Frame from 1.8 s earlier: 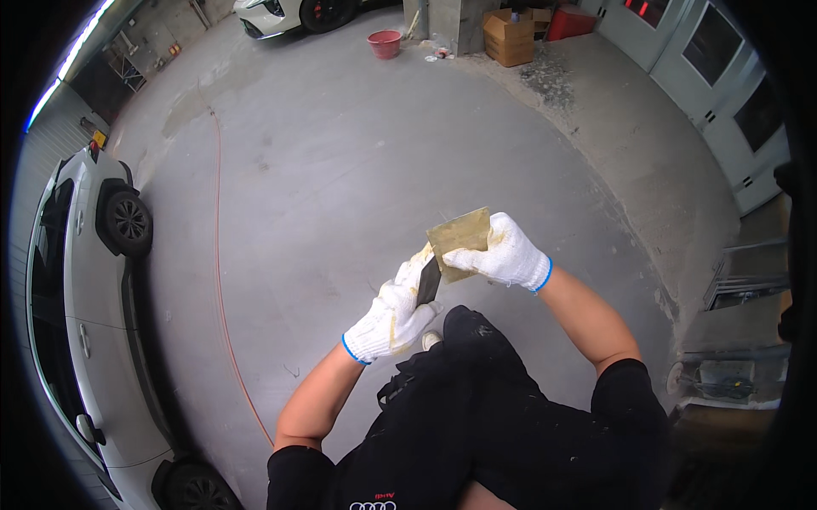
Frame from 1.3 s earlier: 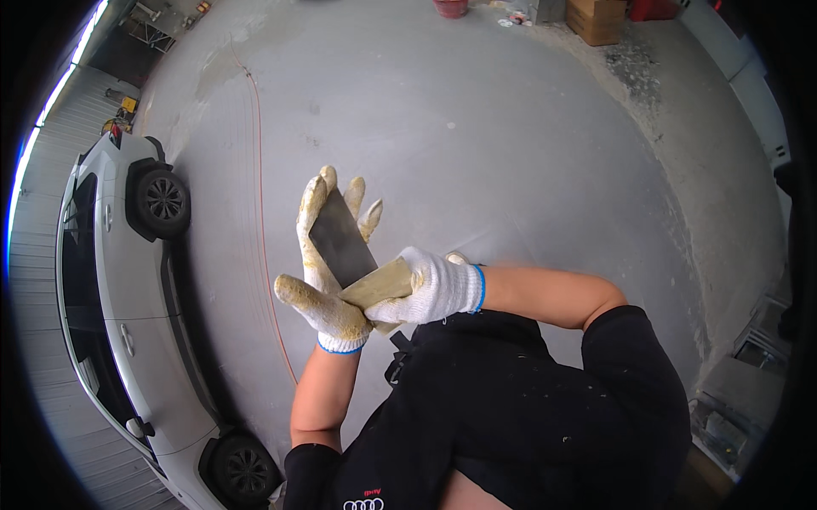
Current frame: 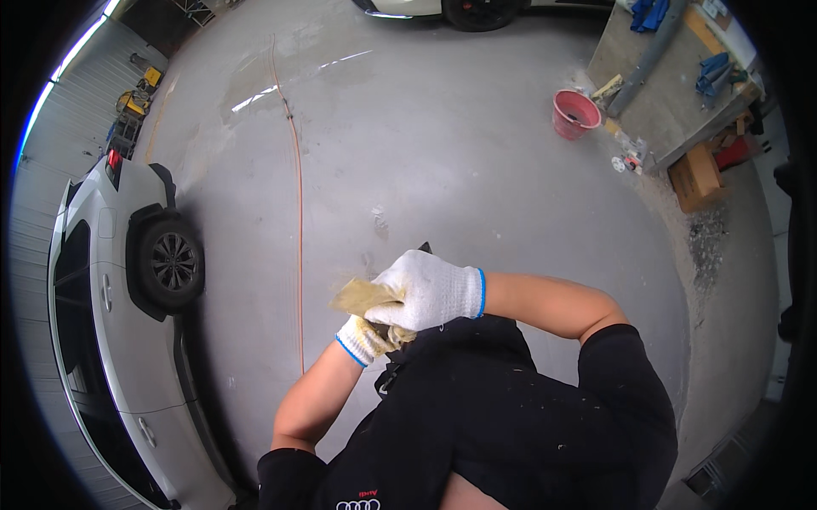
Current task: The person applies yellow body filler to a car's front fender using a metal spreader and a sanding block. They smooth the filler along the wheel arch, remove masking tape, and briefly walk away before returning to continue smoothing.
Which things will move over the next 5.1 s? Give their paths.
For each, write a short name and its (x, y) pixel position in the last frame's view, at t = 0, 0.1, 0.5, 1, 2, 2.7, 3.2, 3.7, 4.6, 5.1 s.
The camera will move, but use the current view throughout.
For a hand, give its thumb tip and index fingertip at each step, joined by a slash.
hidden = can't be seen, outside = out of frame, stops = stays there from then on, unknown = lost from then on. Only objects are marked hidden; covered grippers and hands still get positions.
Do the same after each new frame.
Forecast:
dark metal spreader: (406, 291) (394, 261) (328, 142) (311, 77) (244, 23) (238, 4) outside outside outside outside
yellow filler-stained spreader: (364, 298) (349, 269) (309, 116) (265, 101) (252, 5) outside outside outside outside outside
left hand: (385, 270)/(410, 278) (372, 245)/(398, 248) (322, 129)/(343, 122) (294, 82)/(308, 80) (244, 19)/(256, 17) (237, 2)/(239, 4) outside outside outside outside
right hand: (381, 308)/(387, 300) (361, 268)/(366, 262) (312, 125)/(310, 122) (277, 90)/(278, 87) (252, 7)/(250, 7) outside outside outside outside outside

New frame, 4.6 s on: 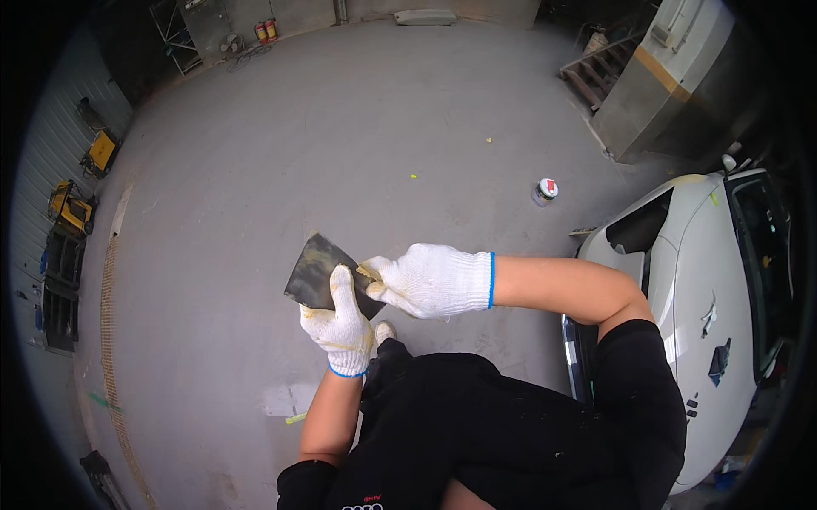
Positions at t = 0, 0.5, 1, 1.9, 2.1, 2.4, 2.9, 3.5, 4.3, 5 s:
dark metal spreader: (332, 277) (301, 130) (334, 51) (400, 13) (421, 2) outside (481, 11) (472, 28) (484, 42) (487, 46)
yellow filler-stained spreader: (369, 273) (325, 150) (357, 61) (413, 16) (437, 3) (456, 12) (493, 20) (483, 28) (521, 47) (502, 37)
left hand: (336, 272)/(323, 265) (293, 126)/(292, 127) (344, 53)/(337, 46) (405, 8)/(405, 16) outside/(426, 5) outside (479, 11)/(484, 14) (472, 22)/(471, 28) (488, 37)/(490, 43) (507, 33)/(508, 39)
right hand: (376, 296)/(384, 274) (316, 153)/(315, 161) (356, 60)/(354, 59) (408, 19)/(415, 17) (431, 2)/(437, 0) (455, 14)/(458, 11) (494, 17)/(492, 20) (487, 26)/(483, 34) (519, 45)/(518, 46) (501, 36)/(495, 40)

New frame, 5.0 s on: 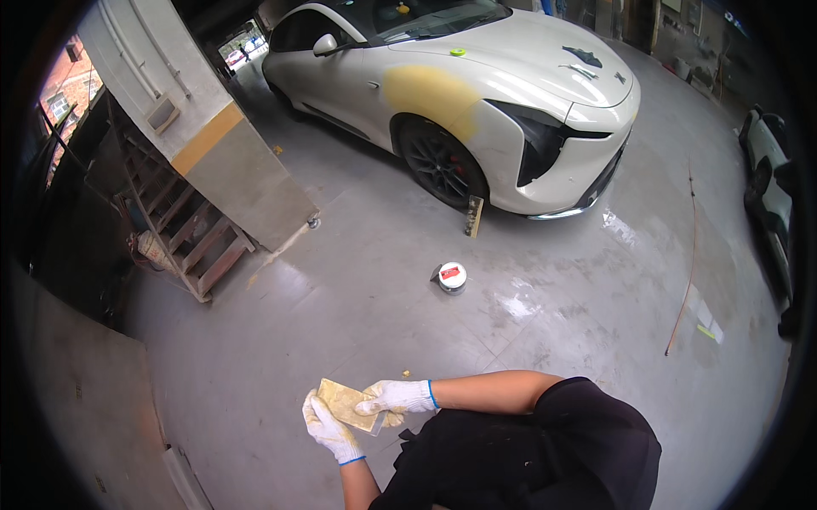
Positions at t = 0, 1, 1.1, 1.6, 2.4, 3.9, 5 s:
yellow filler-stained spreader: (349, 404) (402, 339) (412, 338) (375, 398) (419, 350) (375, 267) (405, 270)
white work gloves with blue cuffs: hidden (402, 371) (419, 340) (388, 410) (416, 366) (380, 277) (401, 270)
left hand: (313, 397)/(314, 391) (388, 383)/(403, 375) (377, 391)/(394, 385) (375, 402)/(383, 400) (414, 350)/(416, 355) (370, 265)/(370, 272) (342, 235)/(345, 239)
right hand: (356, 407)/(365, 416) (396, 335)/(398, 340) (401, 348)/(394, 338) (387, 412)/(392, 405) (437, 376)/(435, 373) (375, 264)/(382, 262) (401, 263)/(411, 274)

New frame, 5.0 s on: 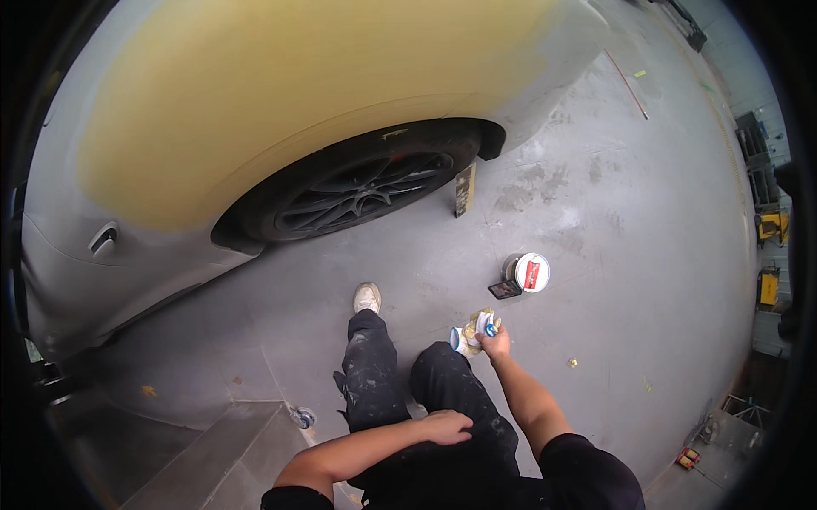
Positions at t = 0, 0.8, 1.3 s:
yellow filler-stained spreader: (476, 329) (461, 270) (461, 270)
white work gloves with blue cuffs: (472, 335) (467, 284) (467, 284)
left hand: (465, 438)/(460, 428) (444, 371)/(441, 364) (436, 370)/(440, 350)
right hand: (475, 334)/(491, 325) (500, 274)/(522, 291) (501, 281)/(516, 291)

